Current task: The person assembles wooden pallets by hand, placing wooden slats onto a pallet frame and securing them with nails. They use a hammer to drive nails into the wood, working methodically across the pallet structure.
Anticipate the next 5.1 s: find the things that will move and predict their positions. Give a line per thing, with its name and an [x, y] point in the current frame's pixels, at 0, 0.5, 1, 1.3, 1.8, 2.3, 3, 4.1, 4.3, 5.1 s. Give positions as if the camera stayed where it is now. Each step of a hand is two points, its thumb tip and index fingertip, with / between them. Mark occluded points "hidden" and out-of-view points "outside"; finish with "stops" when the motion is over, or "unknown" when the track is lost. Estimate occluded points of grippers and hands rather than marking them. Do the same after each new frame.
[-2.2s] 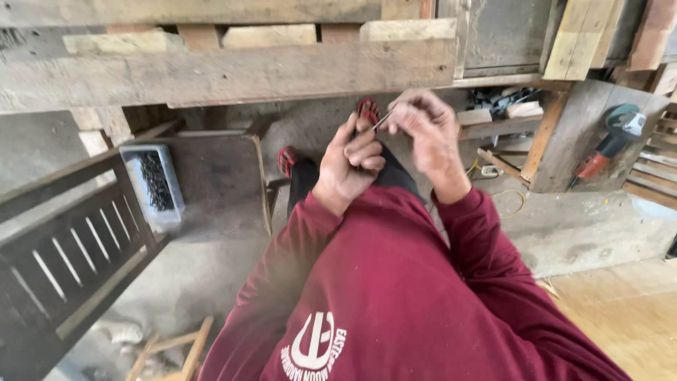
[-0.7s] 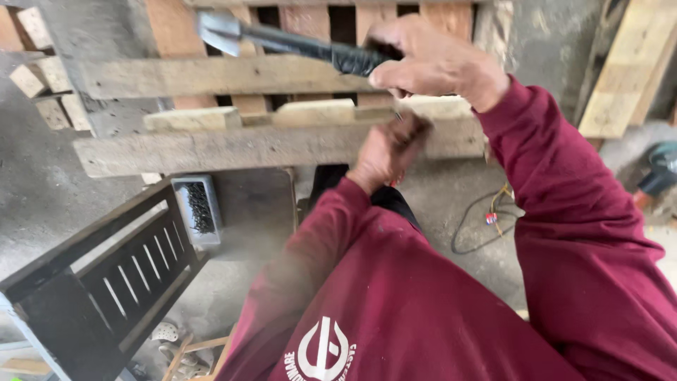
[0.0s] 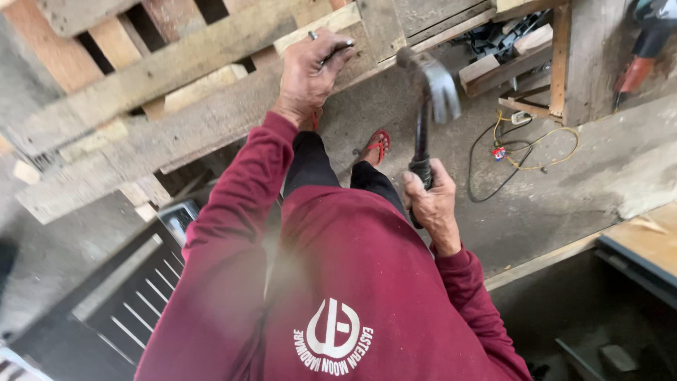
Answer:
claw hammer with black grip: [422, 132] [392, 130] [398, 133] [390, 125] [582, 282] [622, 284] [385, 130] [363, 111] [363, 114] [380, 112]
handful of dark nails: [330, 55] [328, 61] [322, 55] [318, 52] [312, 47] [306, 42] [292, 39] [268, 84] [260, 41] [283, 55]
left hand: [352, 50]/[349, 41] [353, 51]/[354, 40] [355, 54]/[357, 45] [352, 53]/[359, 43] [328, 39]/[328, 23] [318, 30]/outside [308, 27]/[304, 27] [269, 55]/[267, 56] [289, 38]/[287, 36] [289, 43]/[298, 27]
right hand: [406, 173]/[413, 174] [384, 163]/[388, 168] [388, 171]/[386, 173] [382, 162]/[382, 168] [489, 253]/[464, 200] [526, 208]/[504, 194] [379, 158]/[382, 165] [361, 144]/[367, 153] [361, 149]/[364, 157] [367, 161]/[370, 162]

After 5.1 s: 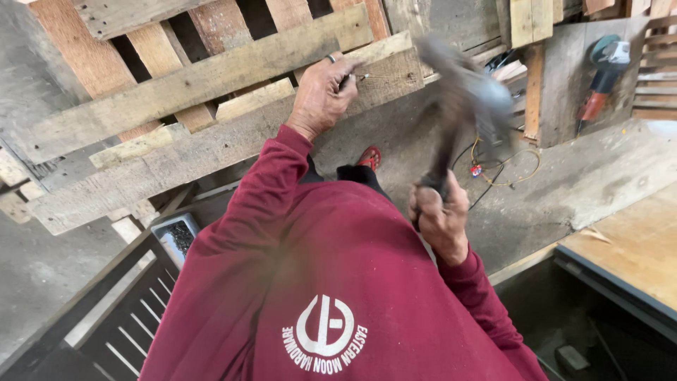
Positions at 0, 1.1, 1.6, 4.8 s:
claw hammer with black grip: [447, 143] [635, 232] [403, 139] [232, 189]
handful of dark nails: [343, 81] [318, 62] [305, 77] hidden
left hand: [351, 72]/[362, 60] [332, 47]/[327, 52] [302, 52]/[301, 60] [105, 159]/[109, 160]
right hand: [426, 185]/[422, 186] [556, 234]/[518, 172] [403, 169]/[405, 177] [250, 198]/[251, 183]

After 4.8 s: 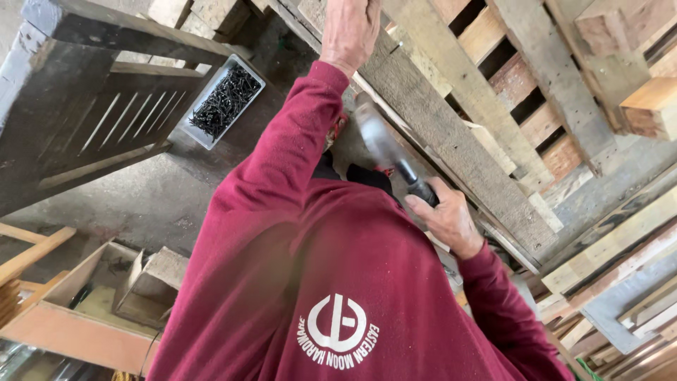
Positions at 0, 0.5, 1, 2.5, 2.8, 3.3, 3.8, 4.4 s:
claw hammer with black grip: [402, 166] [435, 122] [436, 131] [526, 167] [521, 197] [516, 195] [425, 203] [464, 216]
handful of dark nails: hidden hidden outside [448, 156] [465, 188] [445, 220] [401, 121] [403, 117]
left hand: outside outside outside [454, 149]/[471, 137] [469, 177]/[479, 176] [458, 221]/[460, 220] [418, 123]/[419, 113] [414, 116]/[423, 103]
right hand: [413, 196]/[420, 186] [446, 156]/[434, 156] [432, 166]/[433, 162] [457, 201]/[475, 189] [470, 231]/[482, 220] [467, 228]/[481, 218] [397, 232]/[406, 233] [434, 251]/[427, 242]

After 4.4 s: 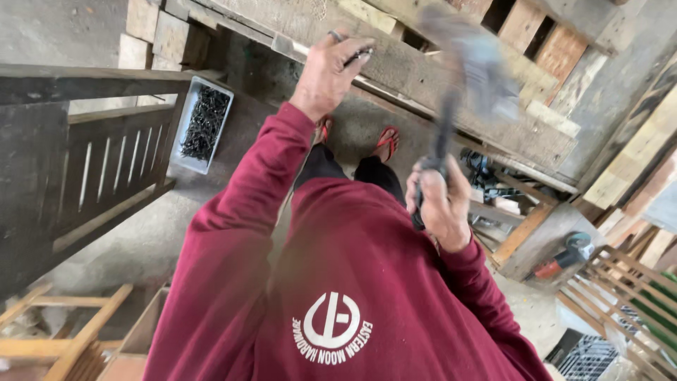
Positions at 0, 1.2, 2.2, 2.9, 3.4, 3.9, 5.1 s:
claw hammer with black grip: [445, 125] [603, 261] [465, 172] [523, 165] [574, 202] [586, 217] [458, 158]
handful of dark nails: [354, 58] outside [437, 92] [462, 79] [460, 23] [457, 21] [433, 85]
left hand: [364, 52]/[367, 35] outside [456, 81]/[445, 83] [472, 81]/[475, 75] [478, 15]/[471, 16] [473, 15]/[464, 18] [454, 88]/[453, 79]
right hand: [427, 171]/[421, 167] [454, 170]/[438, 159] [446, 194]/[444, 200] [509, 203]/[496, 200] [561, 229]/[549, 216] [566, 230]/[552, 225] [449, 189]/[445, 193]

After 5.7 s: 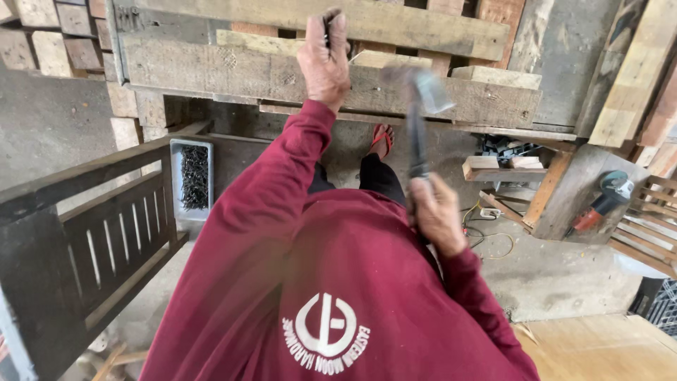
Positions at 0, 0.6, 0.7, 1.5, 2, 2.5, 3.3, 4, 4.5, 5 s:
claw hammer with black grip: [417, 143] [558, 164] [649, 223] [392, 141] [453, 38] outside outside stops
handful of dark nails: [328, 30] [321, 27] [320, 27] [310, 42] [305, 20] hidden hidden hidden hidden hidden
pale yellowish wooden slat: [317, 15] [317, 15] [317, 15] [317, 15] [317, 15] [357, 1] outside hidden hidden outside
left hand: [339, 18]/[338, 11] [327, 21]/[330, 9] [325, 20]/[329, 7] [318, 20]/[324, 26] [315, 0]/[313, 29] outside outside outside outside outside
right hand: [421, 173]/[422, 189] [531, 188]/[498, 178] [561, 209]/[526, 187] [403, 173]/[410, 177] [504, 58]/[516, 44] [513, 1]/outside outside outside outside outside

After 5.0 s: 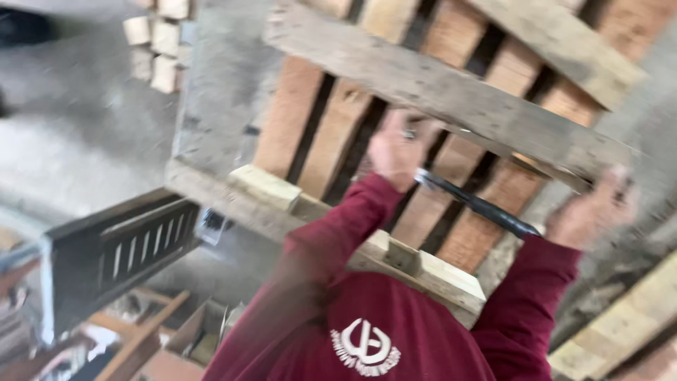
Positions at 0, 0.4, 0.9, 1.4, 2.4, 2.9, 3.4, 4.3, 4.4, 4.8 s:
claw hammer with black grip: [473, 202] [473, 202] [473, 202] [473, 202] [473, 202] [473, 202] [493, 221] [514, 278] [516, 287] [504, 283]
handful of dark nails: hidden hidden [390, 138] hidden hidden hidden [493, 224] [515, 240] [520, 238] [630, 194]
grey weathered wooden slat: [450, 95] [437, 98] [474, 111] [494, 105] [504, 89] [463, 110] stops
left hand: [429, 130]/[413, 119] [404, 93]/[403, 106] [425, 128]/[410, 122] [559, 196]/[578, 139] [561, 193]/[600, 140] [568, 206]/[589, 159] [504, 205]/[525, 201] [529, 227]/[535, 224] [536, 230]/[547, 226] [657, 215]/[644, 208]
right hand: [617, 169]/[617, 166] [614, 182]/[608, 176] [619, 193]/[615, 185] [626, 192]/[632, 184] [637, 189]/[638, 179] [630, 210]/[629, 198] [488, 233]/[510, 219] [518, 301]/[506, 293] [526, 310]/[511, 301] [509, 313]/[498, 306]

